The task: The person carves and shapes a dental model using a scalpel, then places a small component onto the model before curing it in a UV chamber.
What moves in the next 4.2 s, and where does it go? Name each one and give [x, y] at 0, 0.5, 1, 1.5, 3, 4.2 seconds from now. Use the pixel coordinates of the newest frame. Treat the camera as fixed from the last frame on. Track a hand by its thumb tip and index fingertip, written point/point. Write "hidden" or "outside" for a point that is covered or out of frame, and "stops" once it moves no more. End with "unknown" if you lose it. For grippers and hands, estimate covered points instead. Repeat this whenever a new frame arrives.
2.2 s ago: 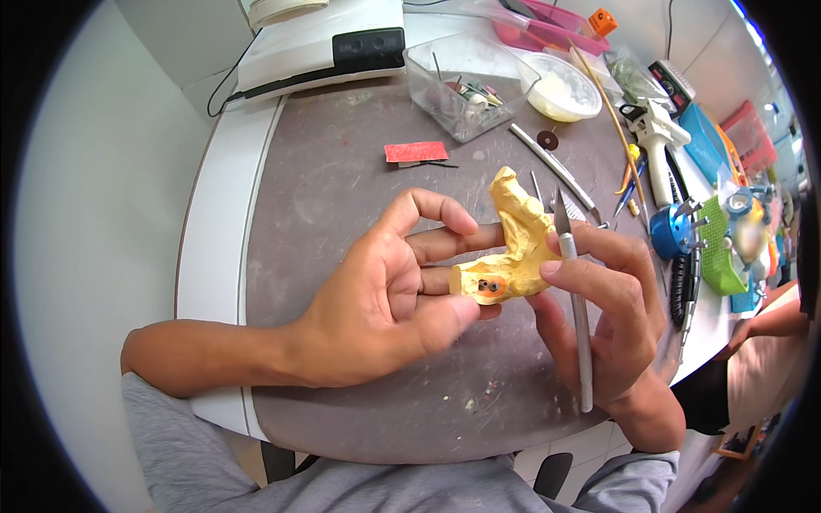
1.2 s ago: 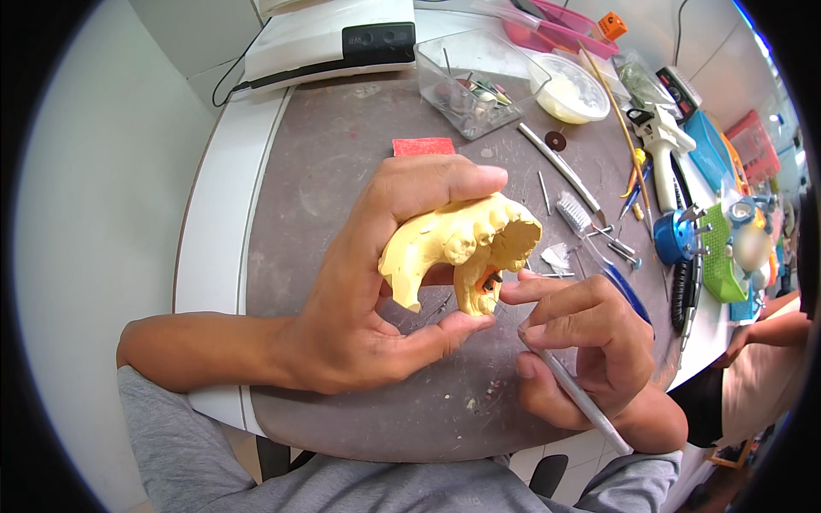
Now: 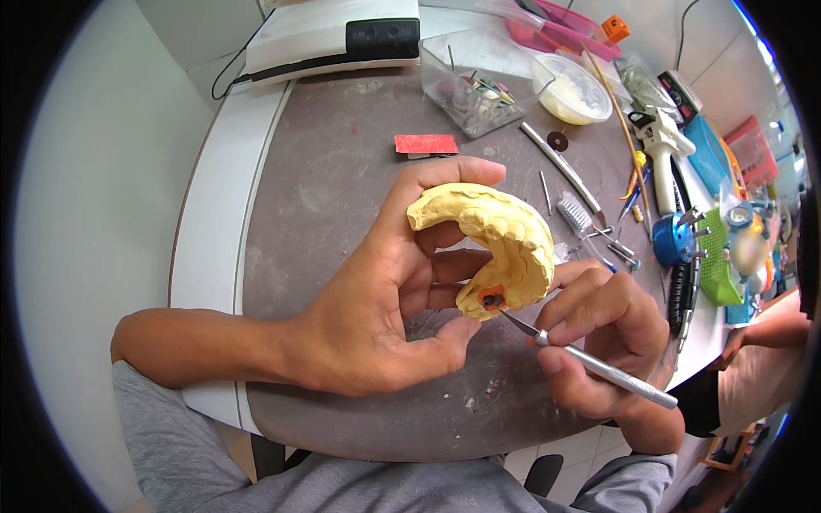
yellow dental model: [511, 241] [510, 242] [509, 242] [503, 233] [473, 208] [463, 194]
silver scalpel: [593, 363] [579, 365] [578, 364] [588, 343] [619, 314] [593, 177]
left hand: [468, 322]/[489, 156] [466, 326]/[487, 161] [463, 325]/[485, 160] [466, 319]/[482, 149] [464, 286]/[457, 159] [433, 226]/[466, 155]
right hand: [537, 350]/[553, 331] [517, 352]/[536, 334] [516, 353]/[533, 335] [538, 341]/[556, 320] [562, 300]/[580, 276] [609, 215]/[604, 202]

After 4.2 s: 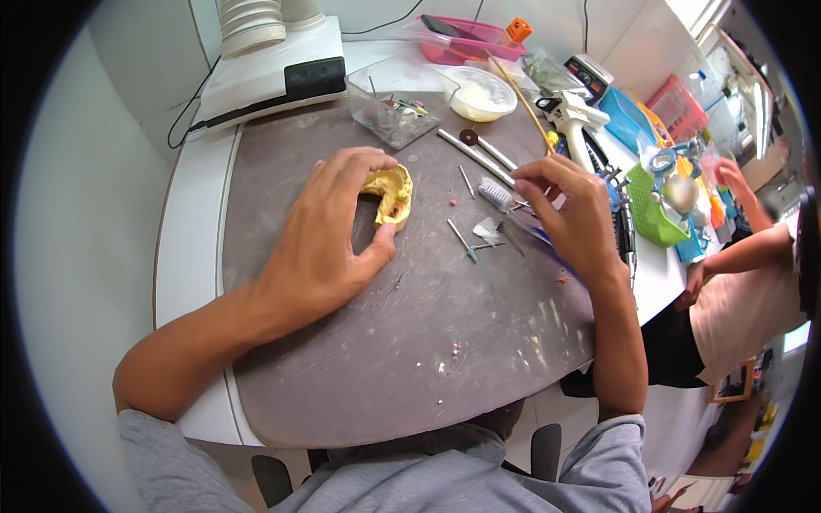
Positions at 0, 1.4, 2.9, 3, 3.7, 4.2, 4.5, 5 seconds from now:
yellow dental model: [394, 195] [393, 185] [394, 220] [394, 220] [395, 222] [393, 220] stops
silver scalpel: [505, 160] [502, 167] [540, 139] [535, 139] [526, 142] stops
silver scalpel: [481, 160] [481, 160] [481, 160] [481, 160] [481, 160] [481, 160] [479, 153] [534, 219]
left hand: [375, 226]/[391, 163] [400, 230]/[370, 134] [346, 162]/[404, 199] [349, 165]/[404, 201] [351, 173]/[401, 201] [351, 176]/[401, 199] [359, 176]/[409, 194] [347, 166]/[406, 195]
right hand: [526, 187]/[520, 178] [547, 142]/[539, 139] [549, 160]/[548, 145] [547, 159]/[546, 147] [518, 180]/[522, 185] [509, 165]/[515, 162] [507, 174]/[506, 164] [508, 191]/[510, 173]

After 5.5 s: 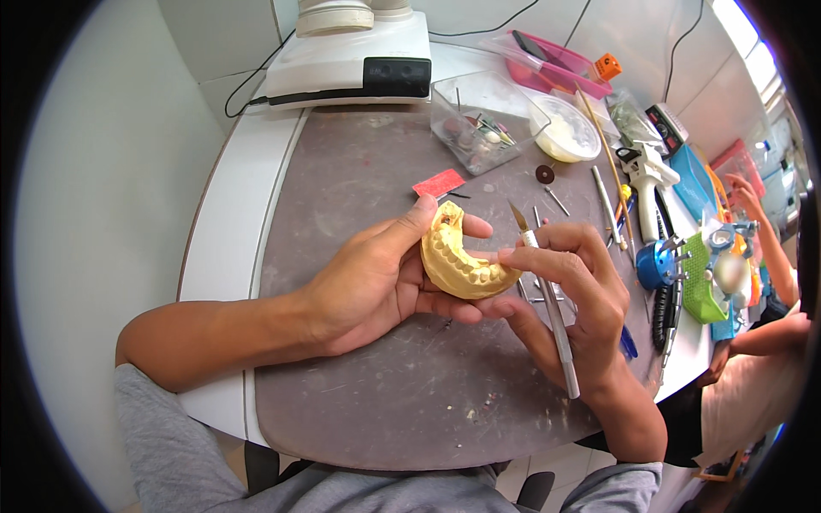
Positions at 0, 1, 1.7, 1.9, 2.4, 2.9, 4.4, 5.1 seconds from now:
yellow dental model: [457, 263] [488, 273] [476, 252] [475, 254] [475, 255] [480, 252] [482, 255] [484, 308]
silver scalpel: [549, 301] [595, 285] [595, 278] [595, 279] [593, 277] [592, 280] [595, 287] [596, 299]
left hand: [422, 187]/[484, 231] [489, 236]/[492, 237] [494, 290]/[473, 183] [497, 300]/[475, 181] [496, 300]/[473, 180] [460, 259]/[469, 174] [457, 245]/[470, 196] [475, 359]/[507, 246]
right hand: [498, 299]/[508, 254] [545, 274]/[546, 251] [542, 265]/[545, 231] [541, 266]/[546, 231] [540, 268]/[547, 232] [545, 270]/[556, 229] [550, 271]/[567, 231] [539, 279]/[546, 240]

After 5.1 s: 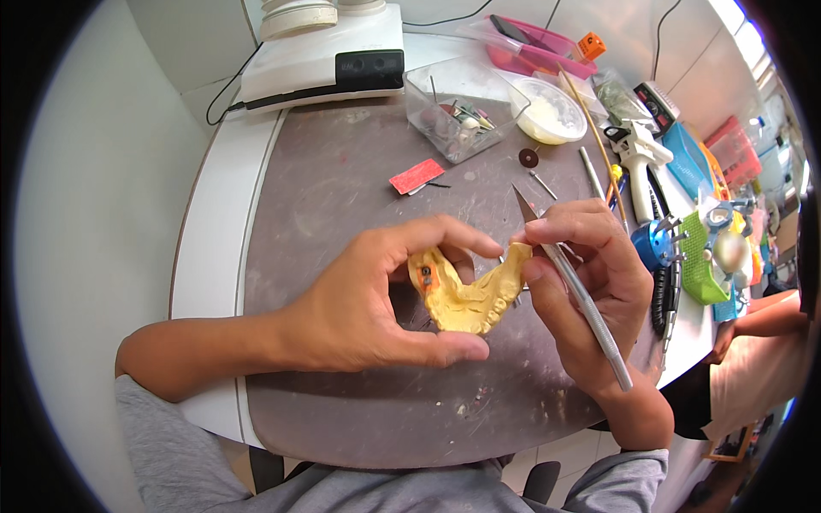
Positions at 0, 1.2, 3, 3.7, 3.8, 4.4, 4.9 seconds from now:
yellow dental model: [467, 301] [445, 278] [438, 277] [445, 270] stops
silver scalpel: [577, 290] [546, 355] [540, 353] [547, 347] [546, 347] stops
left hand: [462, 354]/[488, 235] [463, 316]/[481, 239] [462, 305]/[468, 261] [468, 311]/[476, 227] [468, 308]/[475, 229] [465, 303]/[471, 237] [466, 295]/[472, 247]
right hand: [523, 268]/[527, 227] [493, 319]/[510, 313] [492, 316]/[500, 315] [496, 308]/[506, 301] [496, 308]/[504, 301] [499, 307]/[499, 303] [499, 307]/[500, 295]

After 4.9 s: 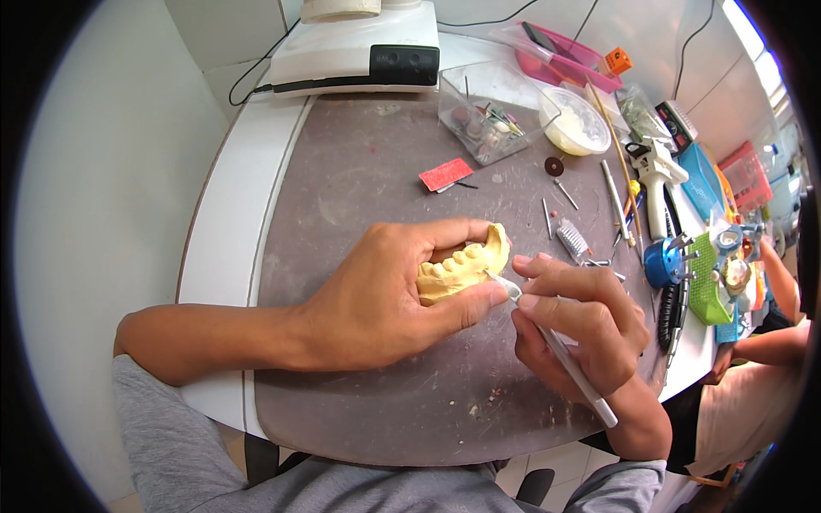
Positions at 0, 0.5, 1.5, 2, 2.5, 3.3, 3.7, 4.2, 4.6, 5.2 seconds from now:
yellow dental model: [466, 269] [487, 247] [477, 268] [471, 263] [470, 259] [465, 254] [468, 256] [467, 257] [470, 257] [479, 262]
silver scalpel: [558, 351] [576, 319] [553, 351] [548, 351] [549, 348] [554, 335] [555, 342] [550, 348] [559, 338] [571, 345]
left hand: [490, 295]/[496, 249] [498, 289]/[485, 203] [502, 321]/[517, 254] [497, 313]/[509, 254] [500, 307]/[506, 256] [504, 290]/[504, 244] [505, 301]/[508, 250] [506, 296]/[507, 250] [508, 301]/[509, 251] [511, 310]/[511, 267]
right hand: [519, 309]/[524, 298] [499, 313]/[535, 253] [507, 327]/[530, 315] [506, 317]/[528, 312] [515, 307]/[533, 314] [518, 298]/[536, 299] [514, 305]/[532, 307] [517, 303]/[534, 316] [517, 302]/[532, 305] [530, 316]/[556, 304]

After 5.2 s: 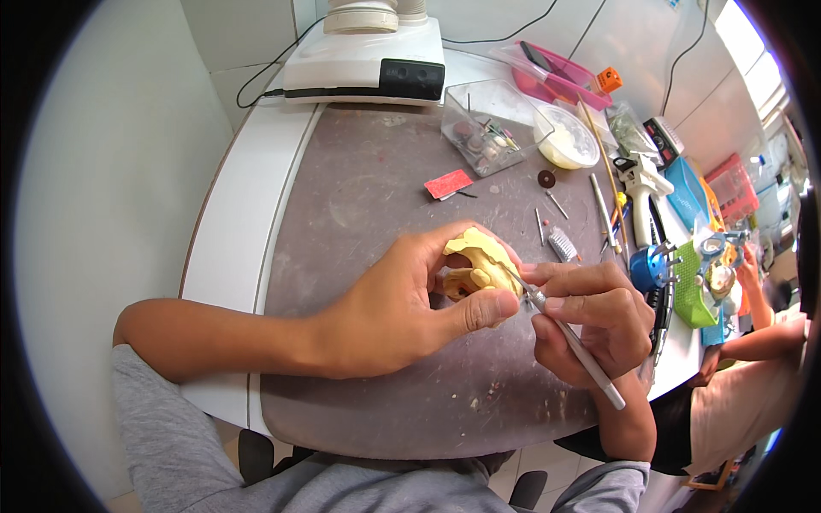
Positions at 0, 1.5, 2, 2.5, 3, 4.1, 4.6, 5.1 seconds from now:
yellow dental model: [484, 262] [488, 275] [491, 271] [495, 273] [491, 278] [494, 277] [499, 277] [467, 295]
silver scalpel: [567, 336] [557, 342] [572, 338] [572, 333] [567, 336] [560, 346] [595, 345] [570, 345]
left hand: [514, 304]/[512, 268] [517, 306]/[502, 286] [512, 298]/[513, 275] [514, 295]/[516, 291] [508, 307]/[513, 287] [525, 307]/[509, 291] [510, 310]/[512, 282] [473, 316]/[486, 276]
right hand: [529, 311]/[554, 299] [512, 314]/[533, 304] [525, 310]/[546, 297] [525, 310]/[550, 297] [515, 315]/[543, 308] [516, 315]/[545, 312] [550, 313]/[584, 293] [527, 325]/[541, 302]

